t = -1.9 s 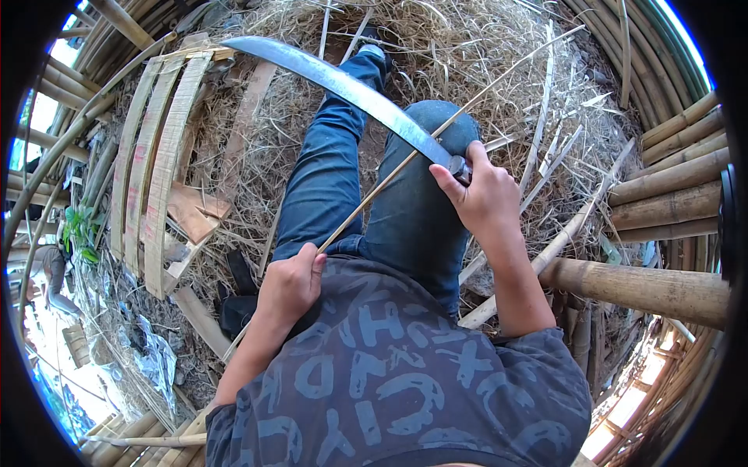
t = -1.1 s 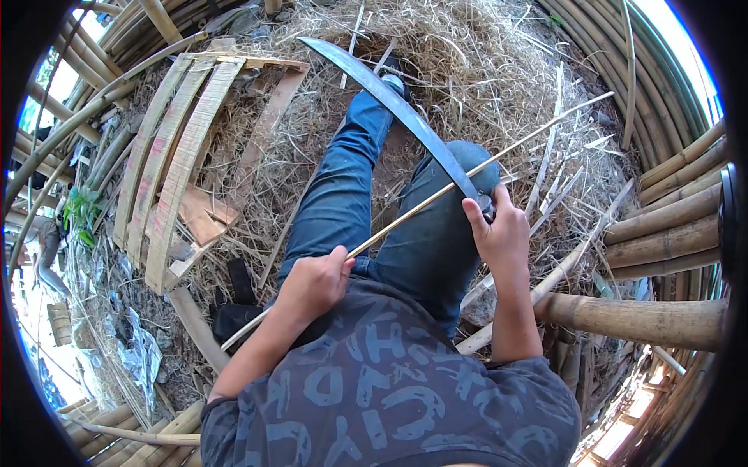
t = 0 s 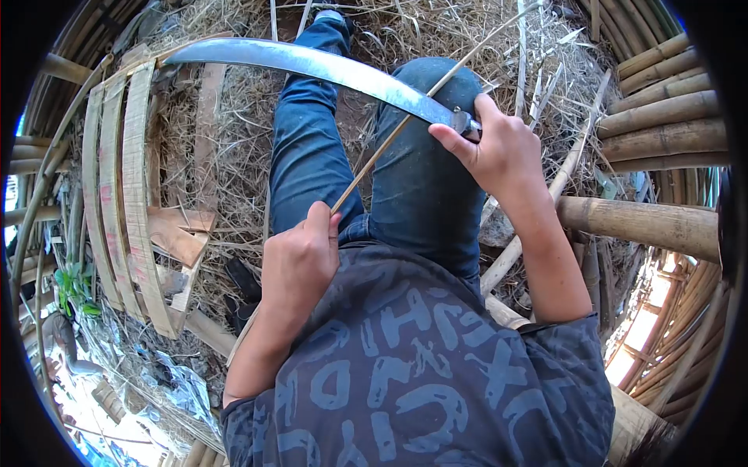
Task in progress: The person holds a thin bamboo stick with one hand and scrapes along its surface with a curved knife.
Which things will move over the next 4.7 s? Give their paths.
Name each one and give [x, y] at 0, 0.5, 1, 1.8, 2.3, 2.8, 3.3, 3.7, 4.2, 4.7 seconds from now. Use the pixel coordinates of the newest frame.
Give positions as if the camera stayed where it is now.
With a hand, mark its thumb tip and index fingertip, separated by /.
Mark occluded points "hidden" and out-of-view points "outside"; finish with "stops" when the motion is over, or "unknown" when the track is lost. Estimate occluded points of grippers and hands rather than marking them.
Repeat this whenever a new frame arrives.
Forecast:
long curved knife: [351, 74] [372, 63] [353, 56] [442, 21] [374, 49] [421, 29] [420, 7] [376, 63] [413, 31] [396, 33]
thin bamboo stick: [374, 160] [356, 176] [343, 178] [374, 145] [395, 145] [406, 137] [422, 117] [430, 120] [426, 110] [420, 110]
left hand: [337, 215]/[322, 230] [301, 252]/[290, 263] [276, 266]/[268, 278] [291, 232]/[279, 243] [321, 217]/[307, 228] [325, 228]/[313, 238] [325, 228]/[313, 238] [327, 224]/[314, 235] [318, 223]/[308, 237] [319, 224]/[308, 238]
right hand: [426, 133]/[480, 126] [426, 129]/[480, 128] [430, 125]/[484, 126] [500, 75]/[538, 113] [469, 106]/[506, 130] [501, 93]/[531, 124] [504, 82]/[519, 112] [477, 113]/[508, 123] [503, 88]/[527, 111] [495, 85]/[522, 111]

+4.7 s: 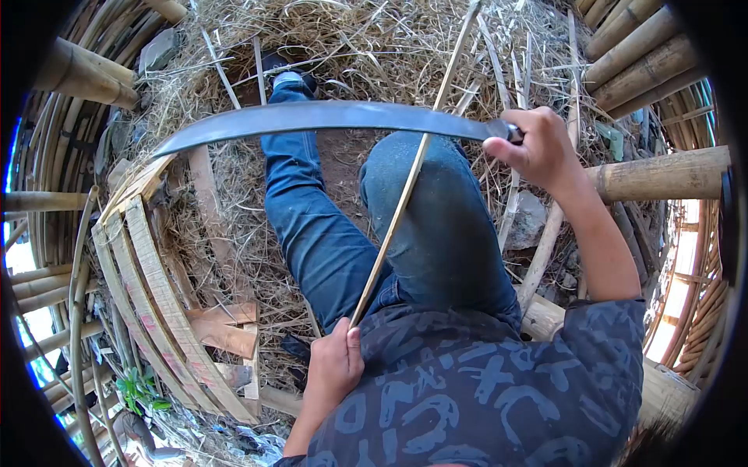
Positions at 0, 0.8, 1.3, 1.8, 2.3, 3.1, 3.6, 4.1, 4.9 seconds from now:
long curved knife: [356, 114] [373, 101] [388, 51] [400, 45] [411, 33] [404, 74] [376, 173] [368, 116] [367, 127]
thin bamboo stick: [411, 180] [412, 177] [417, 171] [417, 166] [421, 160] [418, 159] [423, 156] [416, 164] [411, 159]
left hand: [356, 327]/[351, 339] [361, 331]/[355, 342] [363, 330]/[356, 342] [361, 327]/[355, 337] [362, 329]/[356, 339] [356, 335]/[350, 343] [355, 331]/[351, 341] [370, 325]/[366, 335] [384, 322]/[385, 350]
right hand: [480, 148]/[515, 145] [489, 132]/[521, 129] [504, 105]/[530, 116] [510, 99]/[538, 109] [511, 90]/[538, 99] [508, 96]/[535, 90] [470, 178]/[516, 142] [479, 144]/[515, 127] [485, 131]/[516, 111]

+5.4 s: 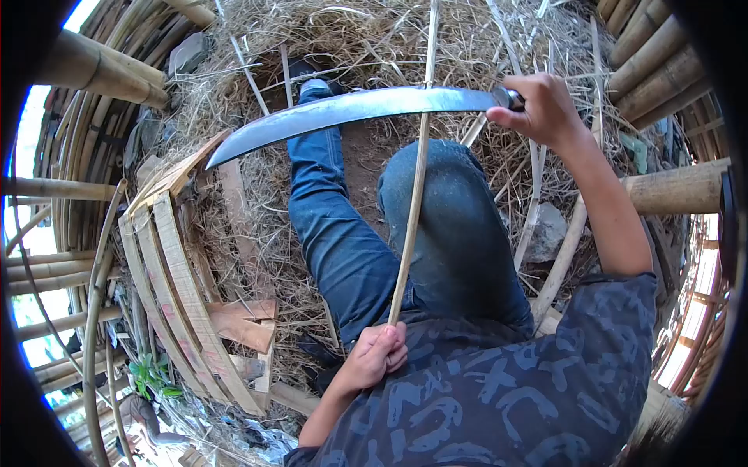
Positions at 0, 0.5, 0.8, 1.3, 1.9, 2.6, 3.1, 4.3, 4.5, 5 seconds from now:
long curved knife: [376, 103] [359, 103] [377, 76] [359, 93] [404, 38] [433, 10] outside [470, 167] [439, 160] [419, 164]
thin bamboo stick: [421, 163] [430, 154] [429, 153] [432, 137] [432, 131] [439, 127] [428, 102] [512, 153] [495, 137] [481, 142]
left hand: [391, 325]/[389, 353] [391, 325]/[390, 353] [389, 330]/[387, 356] [390, 329]/[386, 356] [384, 329]/[382, 356] [390, 329]/[385, 357] [385, 325]/[380, 354] [390, 327]/[384, 344] [388, 317]/[381, 333] [406, 303]/[398, 324]
right hand: [485, 121]/[522, 107] [474, 127]/[516, 110] [488, 97]/[517, 95] [474, 119]/[511, 103] [504, 67]/[533, 70] [520, 46]/[550, 57] [549, 24]/[572, 48] [541, 233]/[577, 235] [524, 222]/[564, 218] [503, 191]/[540, 184]

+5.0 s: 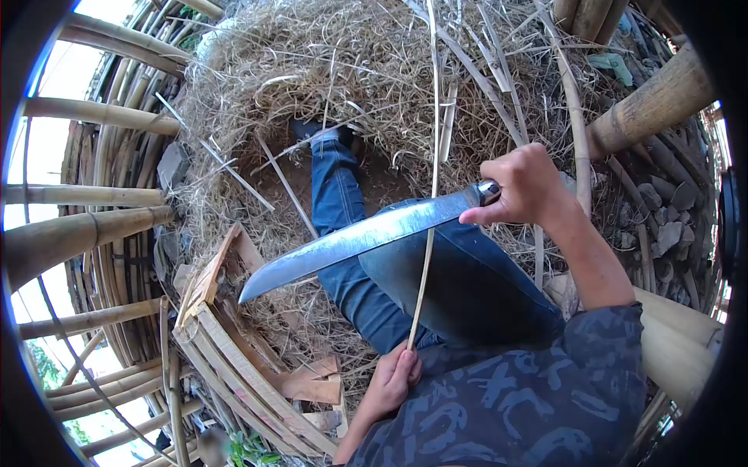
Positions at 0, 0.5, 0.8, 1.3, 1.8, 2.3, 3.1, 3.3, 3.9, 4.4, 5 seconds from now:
long curved knife: [376, 231] [397, 177] [409, 121] [399, 112] [409, 87] [406, 69] [391, 116] [343, 205] [353, 245] [355, 212] [347, 240]
thin bamboo stick: [436, 170] [439, 184] [439, 178] [442, 163] [444, 162] [444, 158] [442, 159] [403, 175] [423, 194] [407, 217] [427, 195]
left hand: [413, 349]/[415, 364] [424, 345]/[427, 364] [427, 349]/[429, 367] [430, 354]/[434, 371] [430, 355]/[434, 371] [430, 360]/[435, 374] [431, 356]/[435, 371] [417, 351]/[422, 365] [424, 359]/[431, 369] [411, 393]/[418, 399] [416, 360]/[421, 371]
right hand: [463, 223]/[508, 188] [487, 170]/[519, 147] [497, 132]/[530, 124] [489, 125]/[524, 112] [498, 102]/[526, 99] [499, 98]/[524, 97] [496, 159]/[519, 166] [455, 219]/[490, 203] [452, 251]/[485, 218] [457, 229]/[494, 210] [453, 249]/[478, 219]

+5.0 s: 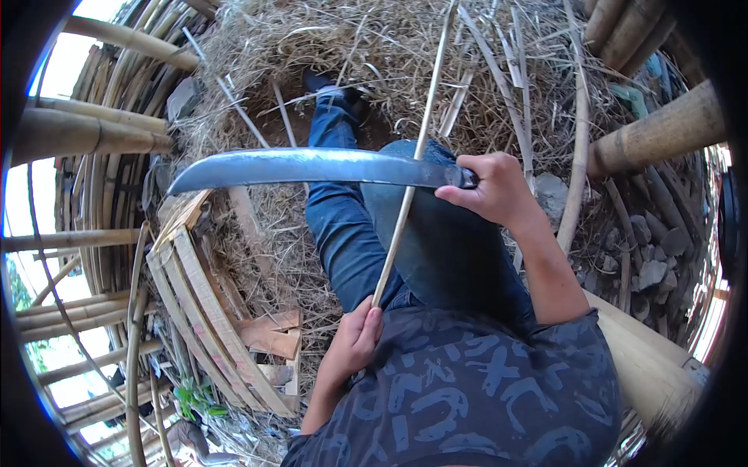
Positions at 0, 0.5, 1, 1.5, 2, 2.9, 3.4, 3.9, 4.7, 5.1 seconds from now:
long curved knife: [337, 166] [353, 136] [339, 144] [345, 155] [386, 88] [351, 134] [368, 97] [366, 117] [377, 105] [422, 76]
thin bamboo stick: [421, 146] [395, 180] [422, 167] [410, 184] [383, 194] [408, 187] [398, 194] [436, 185] [414, 181] [390, 189]
left hand: [378, 307]/[381, 322] [364, 350]/[369, 353] [373, 327]/[372, 330] [370, 342]/[367, 344] [348, 374]/[348, 371] [362, 352]/[356, 355] [348, 369]/[346, 373] [374, 331]/[366, 338] [364, 328]/[358, 333] [350, 344]/[347, 349]
right hand: [435, 193]/[465, 176] [443, 175]/[470, 166] [440, 193]/[464, 168] [439, 190]/[464, 169] [459, 159]/[483, 171] [441, 179]/[469, 164] [451, 168]/[480, 173] [454, 181]/[478, 172] [460, 166]/[487, 174] [476, 147]/[500, 165]

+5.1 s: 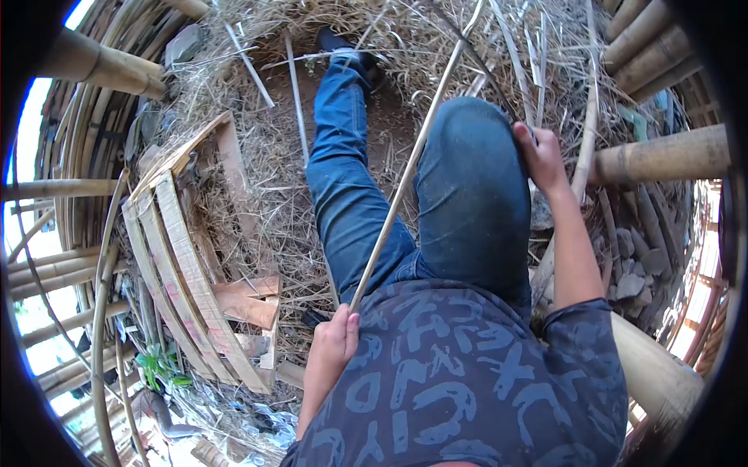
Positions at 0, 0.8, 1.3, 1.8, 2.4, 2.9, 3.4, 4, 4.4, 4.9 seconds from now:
long curved knife: [470, 49] [387, 94] [441, 61] [396, 86] [420, 83] [433, 87] [380, 115] [371, 140] [388, 147] [512, 51]
thin bamboo stick: [417, 152] [431, 164] [425, 167] [454, 166] [434, 201] [407, 255] [420, 204] [436, 189] [429, 197] [434, 186]
left hand: [355, 314]/[349, 320] [370, 311]/[361, 320] [352, 336]/[347, 341] [378, 323]/[368, 329] [360, 355]/[350, 359] [340, 395]/[329, 400] [343, 376]/[337, 381] [345, 367]/[339, 370] [348, 371]/[341, 374] [339, 356]/[335, 364]
right hand: [514, 126]/[525, 149] [475, 155]/[496, 162] [491, 143]/[504, 159] [477, 159]/[496, 163] [477, 152]/[497, 158] [471, 150]/[487, 157] [479, 172]/[507, 169] [466, 172]/[503, 166] [476, 167]/[502, 148] [518, 117]/[505, 142]

